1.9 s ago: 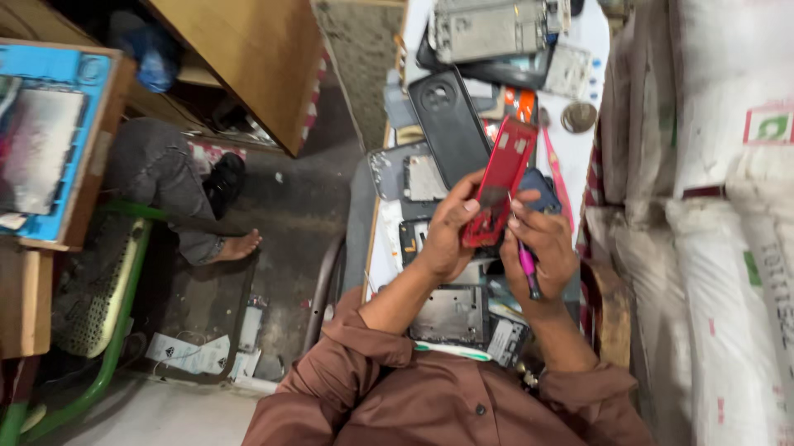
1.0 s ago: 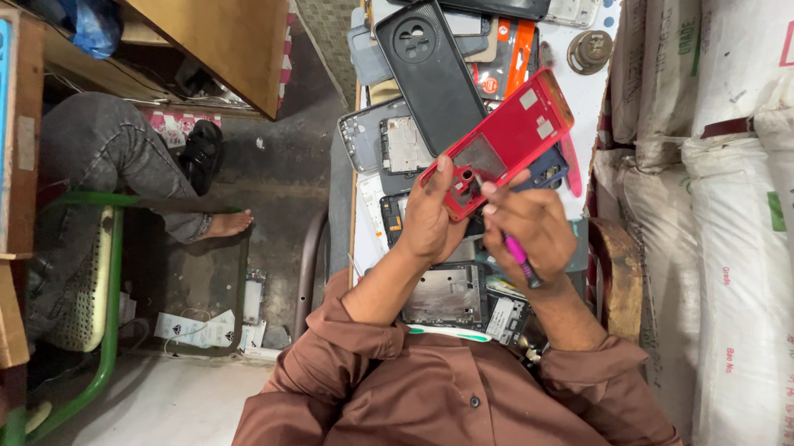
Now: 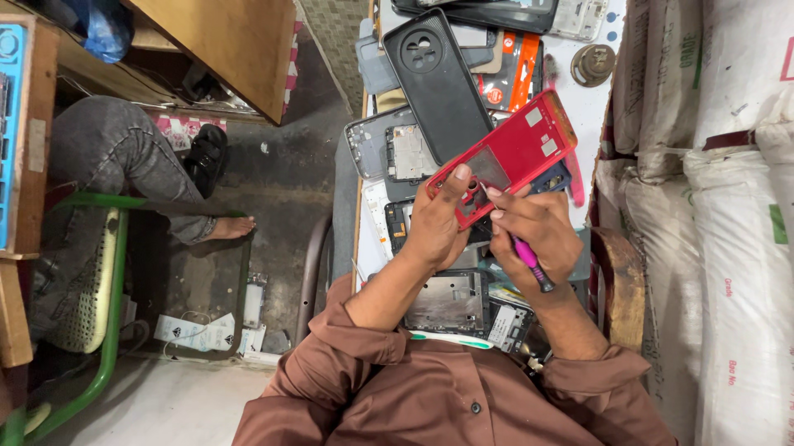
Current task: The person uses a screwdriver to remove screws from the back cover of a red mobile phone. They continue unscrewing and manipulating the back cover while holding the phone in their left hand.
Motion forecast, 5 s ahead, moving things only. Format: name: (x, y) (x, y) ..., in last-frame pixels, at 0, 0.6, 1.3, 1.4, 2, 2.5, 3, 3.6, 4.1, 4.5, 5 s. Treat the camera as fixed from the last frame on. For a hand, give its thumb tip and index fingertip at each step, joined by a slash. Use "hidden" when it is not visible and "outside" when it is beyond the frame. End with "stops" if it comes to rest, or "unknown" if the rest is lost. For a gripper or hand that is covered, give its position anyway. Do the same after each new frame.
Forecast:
pink and black screwdriver: (522, 250) (535, 242) (526, 243) (530, 248) (513, 251) (519, 247) (525, 243) (526, 249) (529, 249) (529, 249) (546, 243)
left hand: (460, 166)/(489, 160) (461, 168)/(488, 160) (450, 167)/(467, 166) (451, 172)/(470, 169) (455, 168)/(483, 159) (449, 166)/(477, 158) (455, 170)/(484, 162) (460, 169)/(493, 163) stops
right hand: (496, 219)/(500, 215) (509, 213)/(514, 203) (497, 211)/(501, 201) (502, 218)/(507, 208) (495, 223)/(496, 216) (500, 214)/(508, 212) (497, 216)/(502, 210) (495, 221)/(500, 214) (500, 220)/(506, 212) (504, 217)/(509, 210) (512, 214)/(517, 206)

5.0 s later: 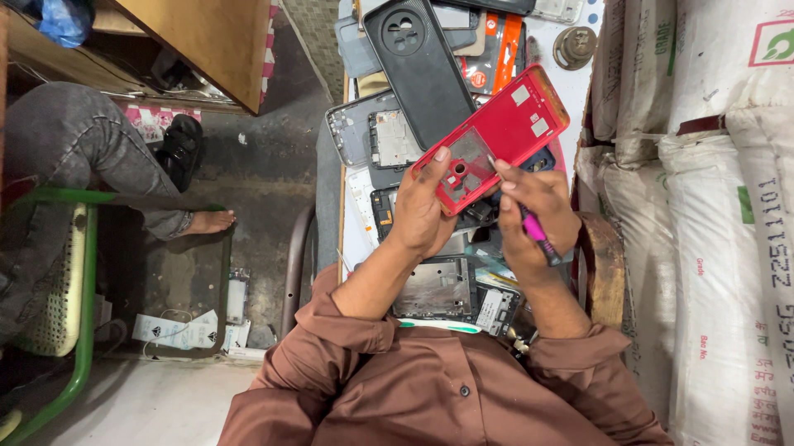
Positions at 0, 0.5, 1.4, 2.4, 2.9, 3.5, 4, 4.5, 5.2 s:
pink and black screwdriver: (531, 224) (521, 227) (517, 232) (521, 232) (524, 228) (513, 236) (522, 229) (519, 232) (508, 236)
left hand: (441, 148)/(474, 140) (441, 150)/(473, 142) (439, 152)/(474, 143) (441, 153)/(472, 143) (439, 146)/(473, 132) (439, 144)/(472, 128) (440, 146)/(473, 128) (441, 148)/(467, 121) (440, 147)/(473, 114)

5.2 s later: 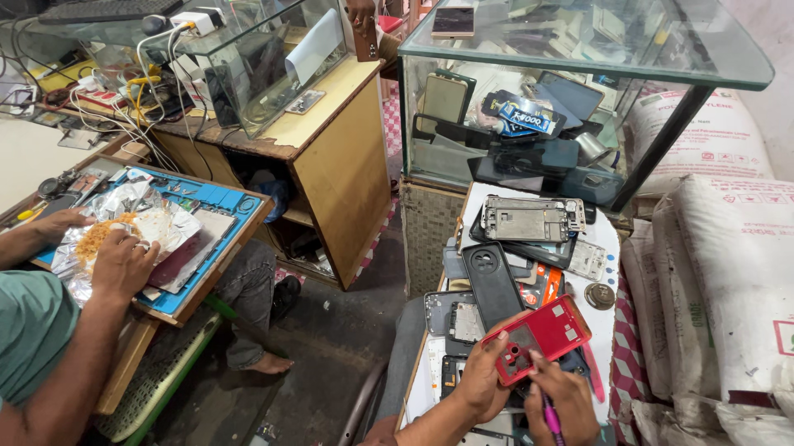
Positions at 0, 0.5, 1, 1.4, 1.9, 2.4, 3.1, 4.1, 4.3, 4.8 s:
pink and black screwdriver: (550, 415) (582, 416) outside (739, 439) (737, 438) (733, 436) (724, 424) (718, 416) (732, 422) (734, 430)
right hand: (536, 384)/(537, 370) (564, 386)/(580, 363) (659, 404)/(646, 391) (774, 444)/(726, 398) (764, 428)/(713, 401) (760, 424)/(701, 388) (710, 396)/(703, 392) (698, 393)/(731, 377) (757, 415)/(708, 381) (727, 402)/(701, 382)

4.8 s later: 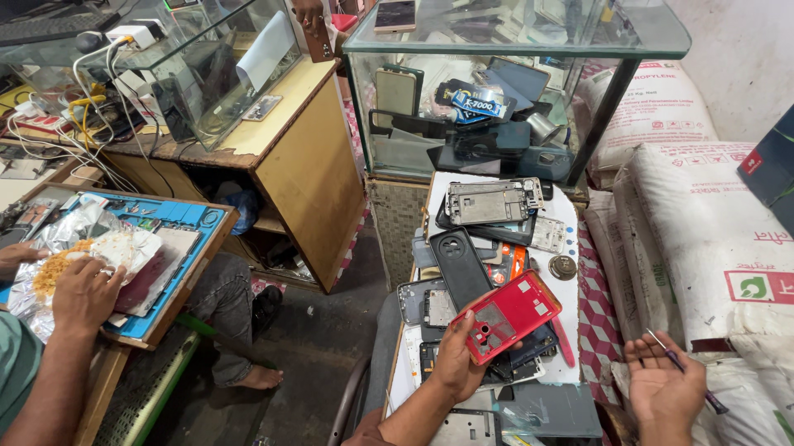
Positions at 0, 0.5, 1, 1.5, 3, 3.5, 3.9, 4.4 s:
pink and black screwdriver: (690, 374) (698, 384) (705, 388) (705, 385) (666, 386) (637, 392) (633, 379) (635, 381)
right hand: (683, 350)/(659, 335) (686, 353)/(664, 341) (690, 356)/(657, 336) (695, 354)/(650, 340) (694, 367)/(642, 382) (636, 363)/(616, 360) (619, 369)/(617, 350) (620, 370)/(616, 366)

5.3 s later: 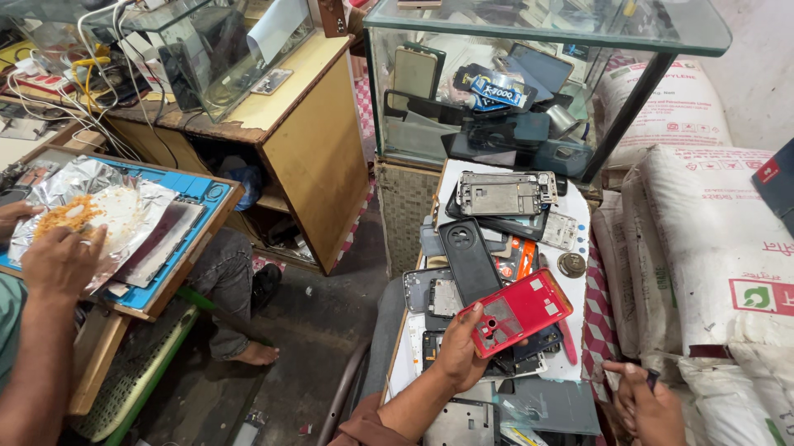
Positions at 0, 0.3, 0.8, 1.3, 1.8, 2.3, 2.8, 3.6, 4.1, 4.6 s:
pink and black screwdriver: (650, 382) (646, 380) (636, 380) (713, 412) (613, 401) (691, 400) (671, 385) (541, 369) stops
right hand: (630, 367)/(607, 370) (625, 368)/(603, 375) (619, 368)/(595, 376) (691, 386)/(691, 364) (604, 397)/(602, 386) (729, 388)/(678, 376) (672, 362)/(650, 360) (524, 352)/(525, 331) stops

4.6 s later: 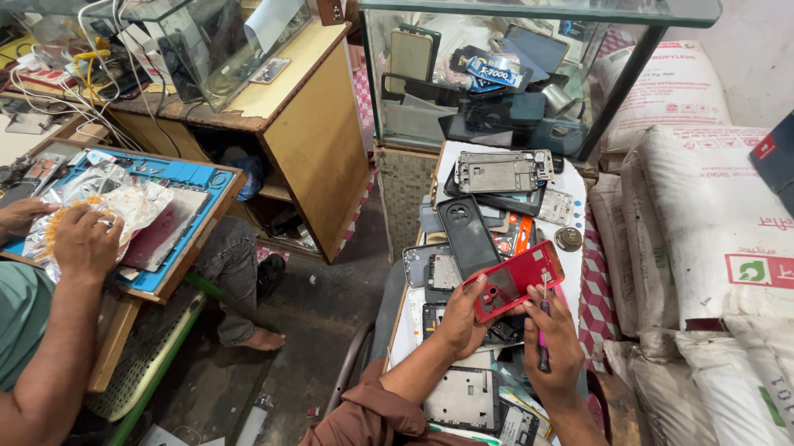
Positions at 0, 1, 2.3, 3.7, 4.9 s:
pink and black screwdriver: (543, 332) (540, 330) (540, 332) (616, 323) (598, 320)
right hand: (528, 318)/(526, 303) (528, 320)/(524, 302) (528, 321)/(524, 304) (603, 305)/(596, 291) (581, 301)/(567, 304)

